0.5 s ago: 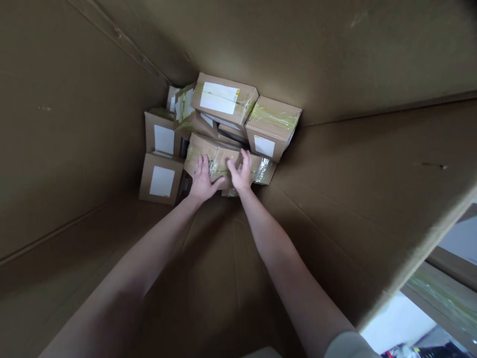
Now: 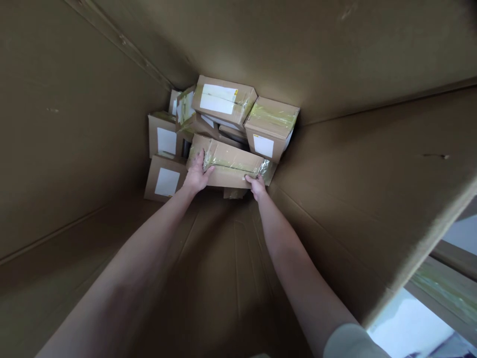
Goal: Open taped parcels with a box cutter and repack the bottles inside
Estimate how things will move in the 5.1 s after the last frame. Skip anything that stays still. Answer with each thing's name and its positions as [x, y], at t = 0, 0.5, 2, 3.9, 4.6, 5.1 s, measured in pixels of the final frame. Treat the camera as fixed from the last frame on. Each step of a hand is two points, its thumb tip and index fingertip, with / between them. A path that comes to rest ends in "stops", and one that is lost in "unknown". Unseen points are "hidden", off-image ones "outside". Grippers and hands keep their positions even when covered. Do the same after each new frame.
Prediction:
large cardboard box with shiny tape: [230, 165] [211, 184] outside outside stops
small taped parcel with white labels: [271, 127] [271, 127] [271, 127] [260, 164] [251, 164] [240, 183]
right hand: [245, 176]/[253, 172] [246, 202]/[261, 189] outside [263, 176]/[272, 164] [251, 185]/[249, 183] [263, 211]/[273, 196]

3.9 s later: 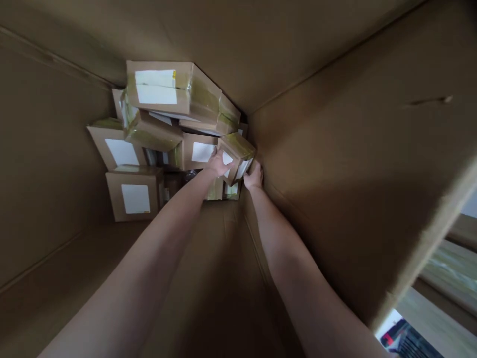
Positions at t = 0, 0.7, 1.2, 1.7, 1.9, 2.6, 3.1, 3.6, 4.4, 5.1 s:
small taped parcel with white labels: [237, 157] [229, 158] [209, 185] hidden outside [442, 327] [414, 299] [424, 303] [417, 297] [419, 297]
left hand: [234, 166]/[222, 148] [226, 157]/[228, 146] [168, 193]/[166, 184] unknown
right hand: [240, 169]/[249, 154] [232, 181]/[231, 179] [235, 213]/[249, 191] unknown

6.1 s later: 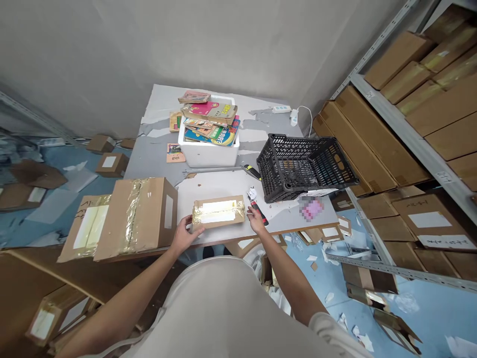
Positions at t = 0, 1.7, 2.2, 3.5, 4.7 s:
red and black box cutter: [259, 212] [259, 212] [259, 212] [213, 204] [267, 204]
left hand: [203, 228]/[193, 216] [203, 231]/[201, 224] [206, 219]/[199, 216] [211, 219]/[216, 215] [220, 222]/[215, 208]
right hand: [247, 213]/[246, 206] [241, 224]/[240, 210] [242, 204]/[241, 207] [223, 206]/[210, 204] [272, 211]/[269, 199]

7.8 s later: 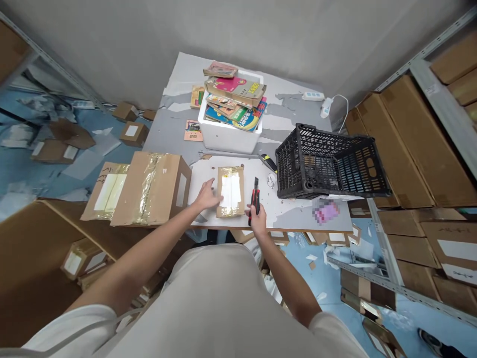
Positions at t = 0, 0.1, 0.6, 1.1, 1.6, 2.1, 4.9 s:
red and black box cutter: [255, 199] [254, 211] [261, 192] [267, 189] [265, 194] [259, 191] hidden
left hand: [223, 194]/[215, 177] [227, 184]/[219, 166] [220, 185]/[214, 177] [228, 201]/[219, 175] [234, 202]/[227, 174] [234, 201]/[226, 175] [215, 205]/[208, 195]
right hand: [252, 205]/[251, 205] [252, 214]/[250, 215] [259, 197]/[257, 195] [266, 195]/[266, 188] [267, 205]/[268, 190] [263, 202]/[261, 188] unknown

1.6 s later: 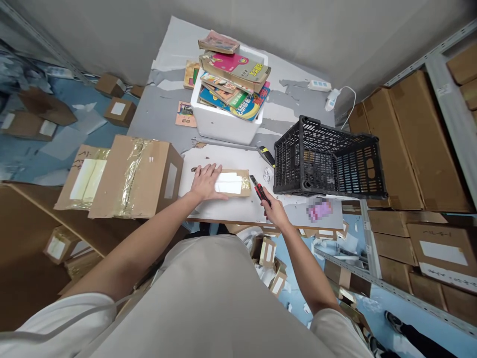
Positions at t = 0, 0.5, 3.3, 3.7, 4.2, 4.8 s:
small taped parcel with white labels: [227, 183] [226, 181] [226, 193] [226, 188] stops
red and black box cutter: [260, 191] [255, 187] hidden [249, 175] [216, 183] [240, 188]
left hand: [227, 197]/[221, 167] [227, 196]/[220, 167] [207, 199]/[200, 188] [216, 197]/[214, 192] [216, 198]/[218, 195] [217, 197]/[218, 196]

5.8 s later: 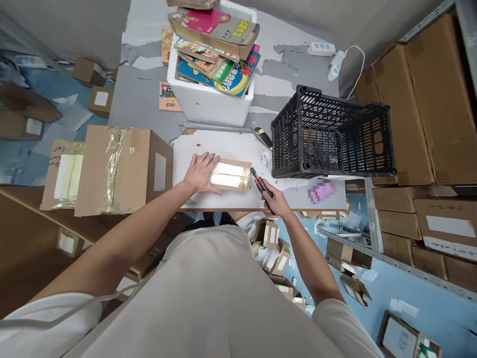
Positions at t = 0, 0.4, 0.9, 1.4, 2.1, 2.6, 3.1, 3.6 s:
small taped parcel with white labels: [226, 174] [224, 175] [225, 175] [226, 174] [220, 170] [219, 169] [218, 170] [215, 170]
red and black box cutter: [261, 186] [258, 183] [255, 188] [252, 195] [239, 169] [241, 207] [249, 185] [257, 176]
left hand: [221, 192]/[218, 157] [223, 190]/[218, 156] [224, 189]/[218, 155] [224, 189]/[217, 155] [207, 183]/[202, 171] [214, 158]/[210, 138] [200, 163]/[195, 156] [207, 186]/[196, 156]
right hand: [262, 192]/[262, 178] [261, 194]/[258, 178] [256, 198]/[257, 181] [253, 208]/[254, 190] [236, 174]/[236, 171] [240, 206]/[240, 205] [246, 185]/[247, 184] [253, 179]/[255, 171]

